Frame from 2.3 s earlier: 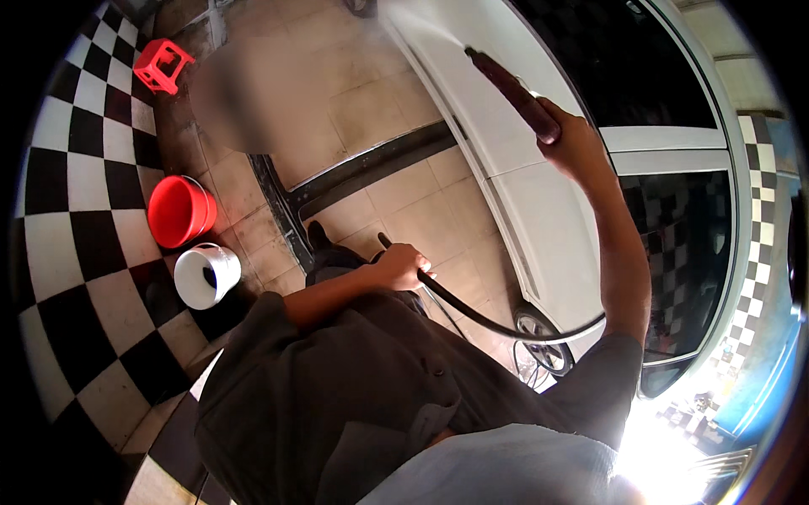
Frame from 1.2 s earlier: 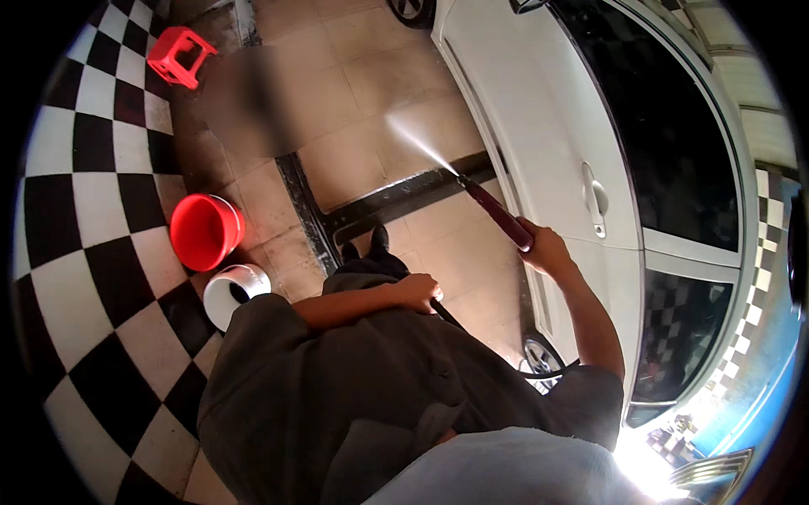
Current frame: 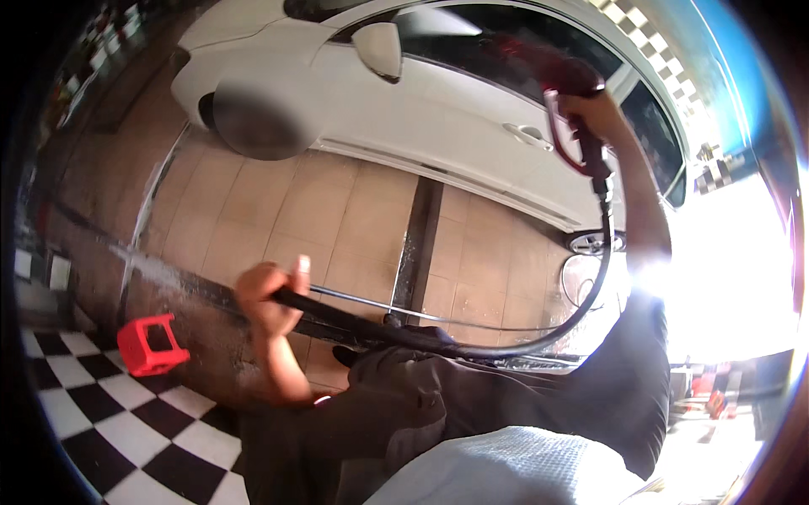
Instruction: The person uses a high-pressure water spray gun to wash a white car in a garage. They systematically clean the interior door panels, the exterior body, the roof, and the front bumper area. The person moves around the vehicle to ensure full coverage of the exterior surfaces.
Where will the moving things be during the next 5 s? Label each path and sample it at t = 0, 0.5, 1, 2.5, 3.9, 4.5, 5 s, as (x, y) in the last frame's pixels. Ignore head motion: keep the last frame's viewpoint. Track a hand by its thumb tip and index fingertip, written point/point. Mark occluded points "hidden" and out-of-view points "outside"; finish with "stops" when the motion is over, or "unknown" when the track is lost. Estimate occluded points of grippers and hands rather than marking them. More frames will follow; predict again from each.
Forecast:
maroon pressure washer spray gun: (562, 76) (653, 83) (706, 121) outside (633, 6) outside outside
black pressure hose: (487, 352) (545, 267) (536, 251) (308, 116) (348, 50) (319, 23) (356, 15)
left hand: (309, 258)/(288, 291) (441, 204)/(410, 210) (411, 208)/(390, 209) (230, 95)/(211, 108) (336, 55)/(318, 52) (299, 49)/(281, 51) (306, 38)/(289, 40)
right hand: (574, 105)/(579, 106) (645, 94)/(646, 100) (696, 125)/(693, 128) outside (616, 9)/(630, 24) outside outside

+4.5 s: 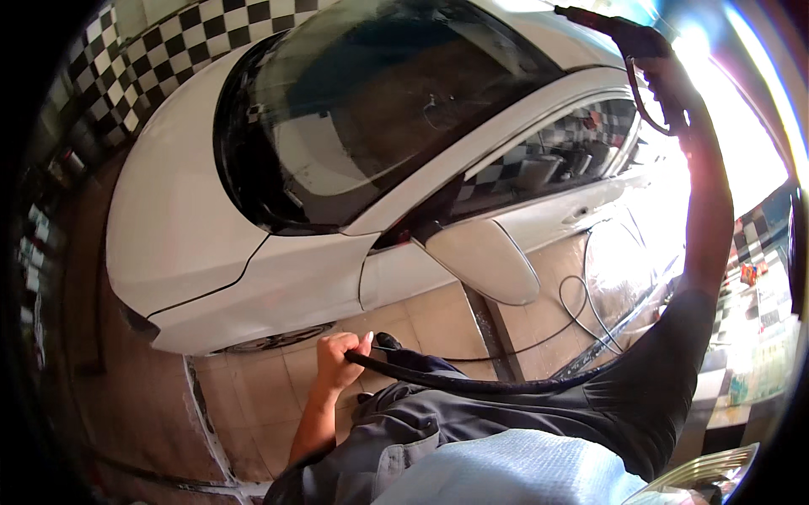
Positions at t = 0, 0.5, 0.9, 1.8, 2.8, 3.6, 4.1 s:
maroon pressure washer spray gun: (635, 38) outside outside (534, 113) (582, 167) (431, 152) (404, 33)
black pressure hose: (506, 388) (488, 300) (486, 311) (478, 420) (525, 411) (490, 421) (493, 351)
left hand: (368, 336)/(348, 355) (353, 306)/(337, 328) (359, 313)/(342, 333) (405, 373)/(385, 384) (471, 376)/(453, 384) (401, 386)/(379, 402) (350, 356)/(332, 380)
right hand: (644, 70)/(646, 75) outside outside (572, 151)/(571, 130) (634, 214)/(622, 188) (457, 169)/(447, 144) (406, 46)/(410, 43)

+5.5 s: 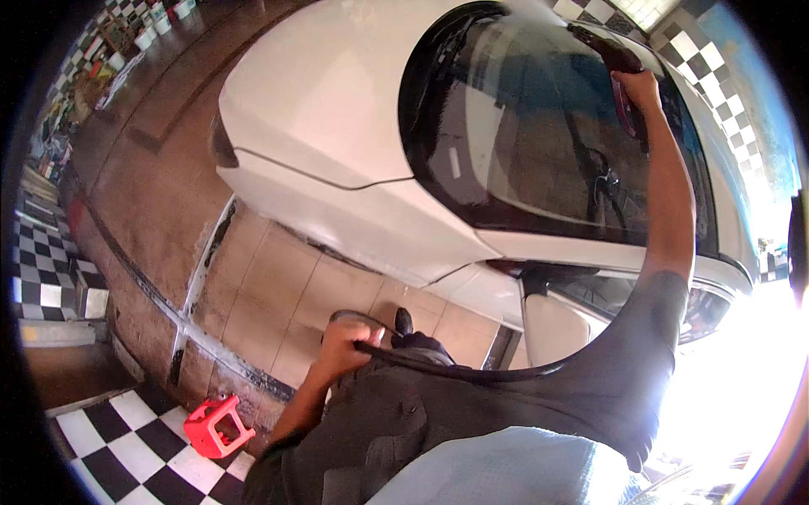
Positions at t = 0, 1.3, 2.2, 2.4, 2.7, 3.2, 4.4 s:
maroon pressure washer spray gun: (619, 58) (647, 459) outside outside outside outside (269, 476)
black pressure hose: (493, 375) outside outside outside outside outside outside
left hand: (380, 337)/(359, 347) (317, 453)/(301, 451) (260, 484)/(247, 478) (245, 485)/(232, 478) (243, 480)/(235, 473) (241, 487)/(230, 480) (185, 448)/(175, 441)
right hand: (616, 74)/(633, 78) (622, 474)/(624, 471) outside outside outside outside (268, 493)/(278, 486)

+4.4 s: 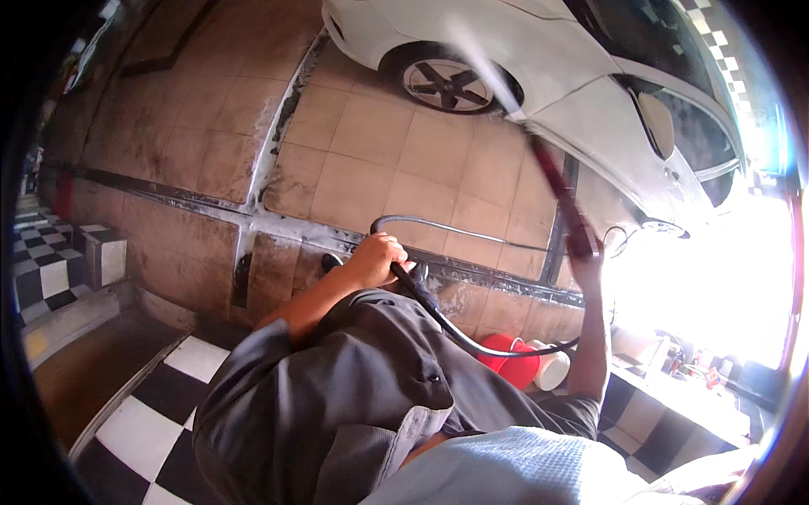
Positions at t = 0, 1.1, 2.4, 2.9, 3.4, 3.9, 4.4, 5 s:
maroon pressure washer spray gun: (569, 212) outside outside (224, 27) (135, 10) (180, 33) (202, 63) (182, 14)
black pressure hose: (478, 348) (379, 130) (137, 77) (121, 86) (73, 80) (105, 37) (122, 33) (119, 12)
left hand: (412, 267)/(390, 267) (296, 118)/(275, 127) (124, 69)/(114, 76) (110, 76)/(112, 76) unknown
right hand: (569, 239)/(577, 222) outside outside (214, 42)/(211, 58) (126, 16)/(135, 13) (179, 36)/(179, 39) (193, 68)/(193, 72) (174, 21)/(174, 25)

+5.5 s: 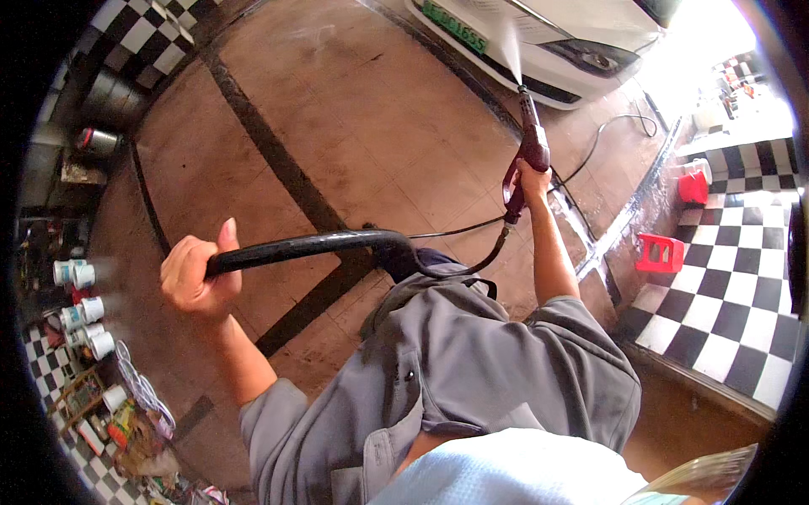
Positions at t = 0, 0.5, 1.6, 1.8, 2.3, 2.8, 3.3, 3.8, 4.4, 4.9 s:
maroon pressure washer spray gun: (533, 141) (377, 108) (373, 28) (421, 16) (404, 1) outside outside outside (490, 14) (495, 37)
black pressure hose: (373, 237) (284, 169) (254, 52) (258, 37) (271, 11) outside outside outside outside outside
left hand: (227, 220)/(216, 259) (169, 145)/(158, 170) (198, 33)/(184, 44) (195, 26)/(184, 38) outside/(204, 7) outside outside outside outside outside
right hand: (521, 162)/(523, 168) (376, 123)/(383, 123) (363, 40)/(372, 36) (401, 28)/(405, 30) (386, 7)/(392, 12) outside outside outside (473, 15)/(481, 21) (478, 36)/(485, 44)

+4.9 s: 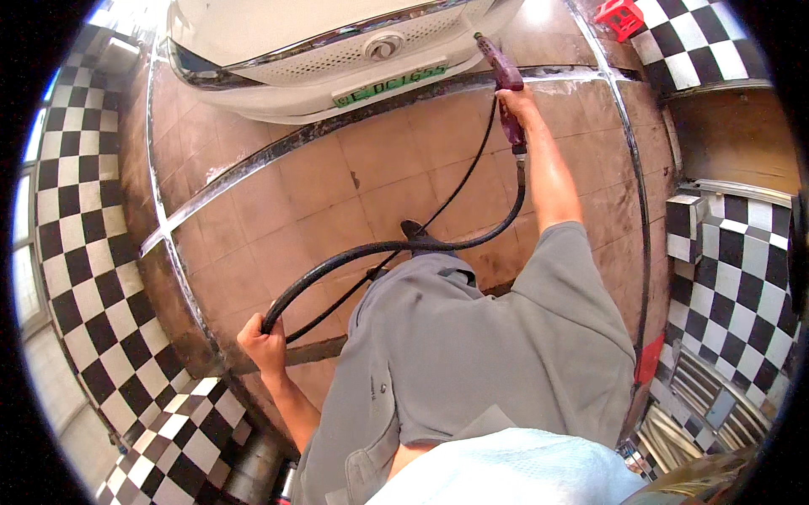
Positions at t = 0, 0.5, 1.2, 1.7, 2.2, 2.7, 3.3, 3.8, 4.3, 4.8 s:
maroon pressure washer spray gun: (506, 73) (497, 81) (462, 97) (522, 71) (456, 98) (389, 123) (344, 168) (457, 168) (370, 136) (336, 124)
black pressure hose: (404, 245) (401, 245) (405, 253) (435, 224) (411, 255) (377, 295) (345, 343) (368, 329) (363, 291) (356, 273)
left hand: (275, 311)/(266, 332) (279, 319)/(269, 337) (294, 321)/(285, 337) (312, 296)/(299, 314) (311, 323)/(301, 348) (297, 368)/(294, 389) (279, 392)/(279, 407) (282, 370)/(276, 386) (306, 355)/(300, 366) (309, 343)/(302, 358)
right hand: (498, 92)/(504, 88) (486, 101)/(490, 102) (461, 116)/(464, 104) (515, 91)/(520, 89) (456, 119)/(460, 109) (396, 143)/(397, 127) (357, 189)/(346, 159) (452, 192)/(462, 166) (384, 153)/(383, 134) (355, 137)/(352, 122)

